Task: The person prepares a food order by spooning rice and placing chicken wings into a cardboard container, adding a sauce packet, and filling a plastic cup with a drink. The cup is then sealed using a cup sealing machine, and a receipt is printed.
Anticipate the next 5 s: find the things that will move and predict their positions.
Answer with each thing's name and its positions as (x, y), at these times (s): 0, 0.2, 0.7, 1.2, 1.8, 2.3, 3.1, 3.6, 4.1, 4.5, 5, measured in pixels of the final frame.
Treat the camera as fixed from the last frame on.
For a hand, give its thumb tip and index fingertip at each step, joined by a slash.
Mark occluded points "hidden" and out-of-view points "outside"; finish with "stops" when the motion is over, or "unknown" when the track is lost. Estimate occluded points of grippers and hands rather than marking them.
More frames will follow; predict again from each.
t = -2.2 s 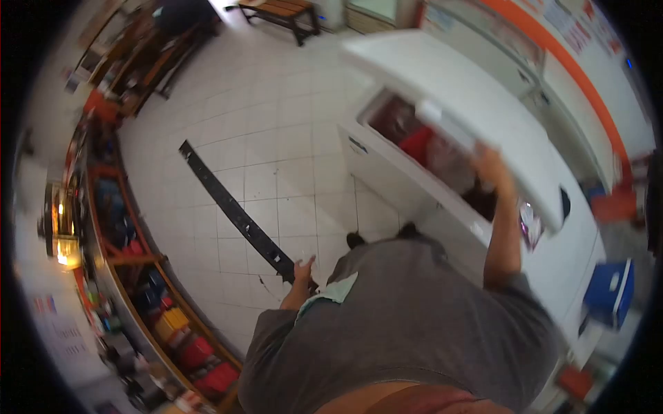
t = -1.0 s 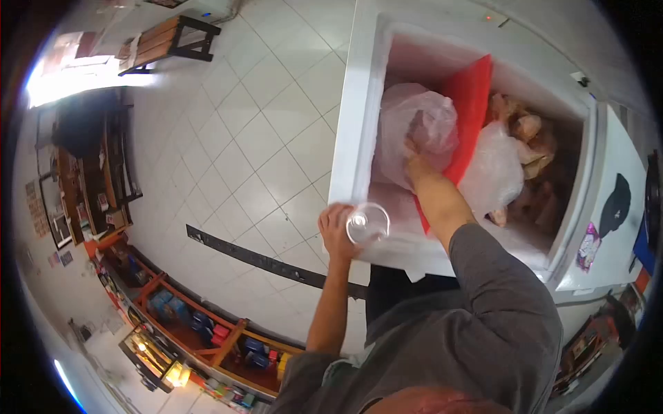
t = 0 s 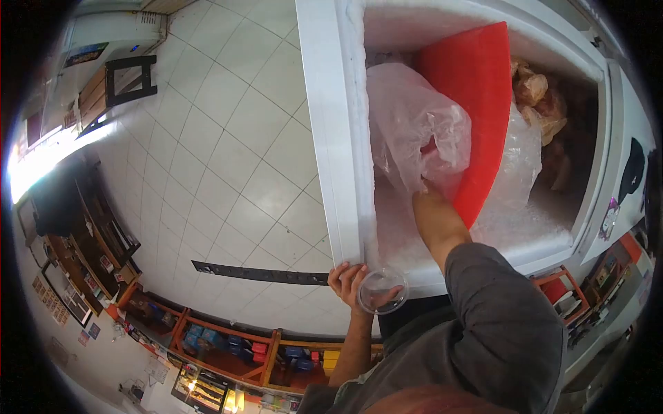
clear plastic drink cup: (381, 292) (382, 292) (383, 293) (385, 283) (389, 278) (381, 269) (356, 252) (358, 235) (415, 215) (416, 154) (411, 166)
translucent plastic bag of ice: (417, 129) (410, 130) (419, 135) (427, 124) (432, 116) (413, 114) (421, 139) stops
metal ice scoop: hidden hidden hidden hidden hidden hidden (434, 138) (432, 158) (440, 153) (441, 172) (472, 209)
left hand: (401, 281)/(366, 269) (401, 282)/(366, 269) (402, 284)/(367, 270) (397, 277)/(365, 258) (401, 281)/(369, 263) (397, 275)/(363, 261) (385, 255)/(342, 245) (388, 237)/(342, 230) (418, 233)/(389, 214) (416, 165)/(393, 144) (428, 177)/(401, 157)
right hand: (452, 142)/(454, 135) (456, 153)/(459, 146) (470, 171)/(474, 164) (337, 133)/(337, 123) (342, 143)/(342, 131) (381, 137)/(383, 123) (436, 166)/(436, 151) (446, 190)/(443, 181) (446, 184)/(445, 179) (465, 189)/(469, 183) (494, 220)/(494, 208)

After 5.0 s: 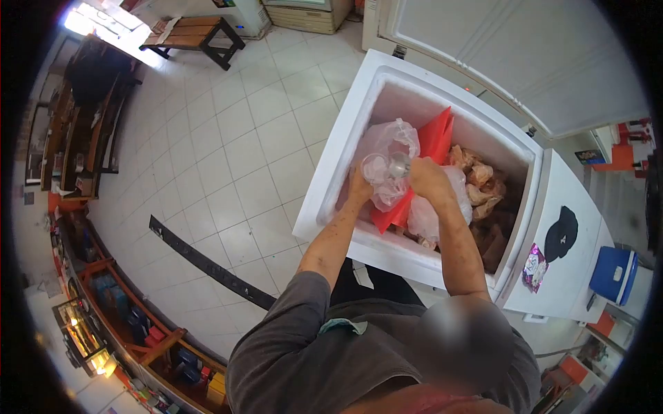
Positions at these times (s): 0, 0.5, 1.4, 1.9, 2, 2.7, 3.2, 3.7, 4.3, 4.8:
clear plastic drink cup: (374, 169) (335, 212) (245, 364) (191, 391) (183, 392) (192, 396) (188, 408) outside outside outside
white chest freezer lid: (518, 57) (518, 57) (467, 161) (435, 178) (432, 179) (463, 193) stops
left hand: (382, 180)/(370, 161) (353, 220)/(326, 200) (261, 361)/(235, 361) (199, 387)/(183, 392) (189, 387)/(175, 392) (186, 390)/(189, 395) (181, 402)/(189, 410) outside outside outside

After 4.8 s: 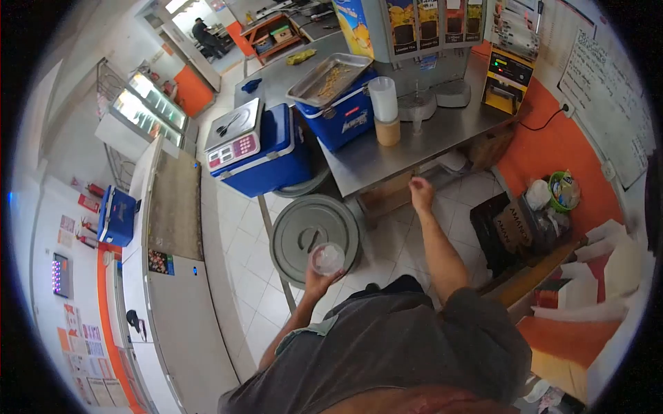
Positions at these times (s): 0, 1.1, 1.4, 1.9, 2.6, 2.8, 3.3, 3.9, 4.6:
clear plastic drink cup: (327, 260) (419, 141) (419, 140) (418, 139) (418, 139) (419, 138) (419, 137) (424, 128) (451, 88)
small clear measuring cup: (417, 118) (462, 63) stops
left hand: (342, 270)/(323, 249) (431, 144)/(411, 136) unknown
right hand: (410, 182)/(412, 179) (457, 63)/(462, 58) (456, 64)/(465, 56) (455, 62)/(461, 53) (456, 62)/(461, 55) (455, 61)/(461, 52) (454, 61)/(460, 54) (455, 61)/(464, 54) (457, 66)/(464, 59)

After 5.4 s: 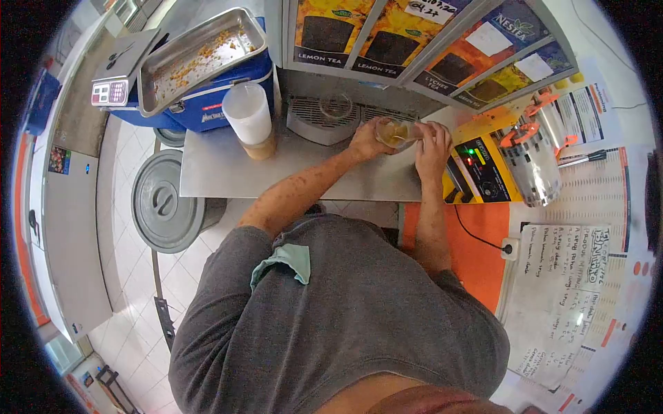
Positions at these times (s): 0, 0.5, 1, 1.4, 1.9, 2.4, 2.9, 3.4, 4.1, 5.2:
clear plastic drink cup: (393, 132) (381, 133) (302, 165) (239, 200) (320, 182) (347, 157) (383, 124) (392, 115) (375, 125) (477, 219)
small clear measuring cup: (412, 132) (402, 128) (408, 122) (413, 118) (418, 114) (435, 109) (431, 107) (430, 110) (406, 120) (402, 110)
left hand: (396, 153)/(387, 123) (389, 153)/(379, 119) (316, 192)/(299, 150) (258, 224)/(235, 185) (330, 200)/(316, 170) (357, 171)/(342, 146) (390, 141)/(378, 111) (400, 131)/(387, 104) (380, 141)/(376, 115) (428, 208)/(437, 184)
right hand: (422, 142)/(420, 124) (416, 134)/(413, 119) (183, 180)/(177, 169) (153, 199)/(148, 186) (410, 110)/(430, 107) (425, 102)/(443, 99) (421, 100)/(442, 93) (421, 103)/(435, 97) (412, 127)/(403, 112) (463, 225)/(479, 208)

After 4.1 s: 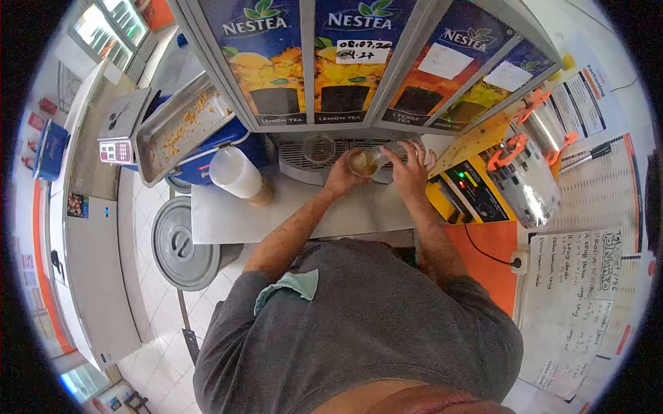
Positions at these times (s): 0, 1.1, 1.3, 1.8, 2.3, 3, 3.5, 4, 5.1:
clear plastic drink cup: (363, 164) (488, 250) (502, 255) (468, 218) (476, 219) stops
metal sliding tray of the cup sealer: (450, 201) (450, 201) (448, 205) (438, 223) (453, 213) hidden hidden hidden (449, 208)
cup sealer lever with black grip: (593, 154) (593, 154) (593, 154) (593, 154) (593, 154) (593, 154) (603, 162) (548, 267) (599, 162)
left hand: (369, 179)/(362, 152) (432, 233)/(438, 207) (448, 209)/(450, 202) (415, 249)/(420, 239) (437, 234)/(440, 231) (530, 250)/(544, 225) (519, 210)/(554, 200) (510, 202)/(528, 212) (450, 235)/(455, 214)
right hand: (399, 161)/(385, 148) (459, 254)/(475, 234) (478, 256)/(499, 237) (444, 220)/(463, 200) (456, 232)/(472, 226) (518, 249)/(519, 249) (610, 156)/(596, 147) (558, 263)/(556, 252) (606, 150)/(608, 152)

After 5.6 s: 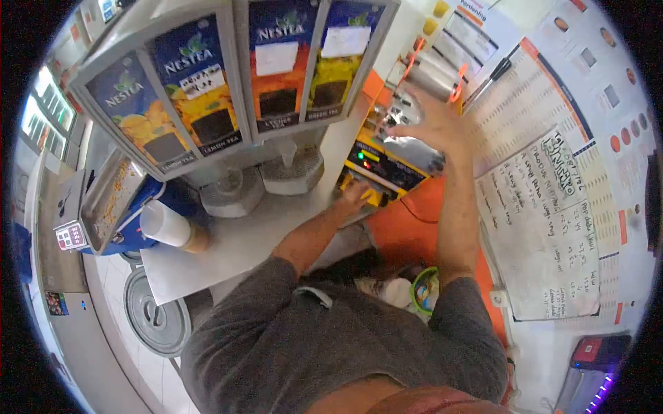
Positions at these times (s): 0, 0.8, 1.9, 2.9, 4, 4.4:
clear plastic drink cup: (377, 185) (377, 185) (264, 231) hidden hidden hidden
left hand: (365, 189)/(360, 181) (345, 212)/(336, 198) (271, 242)/(252, 233) unknown
right hand: (395, 134)/(408, 88) (368, 219)/(372, 203) (292, 224)/(292, 211) unknown

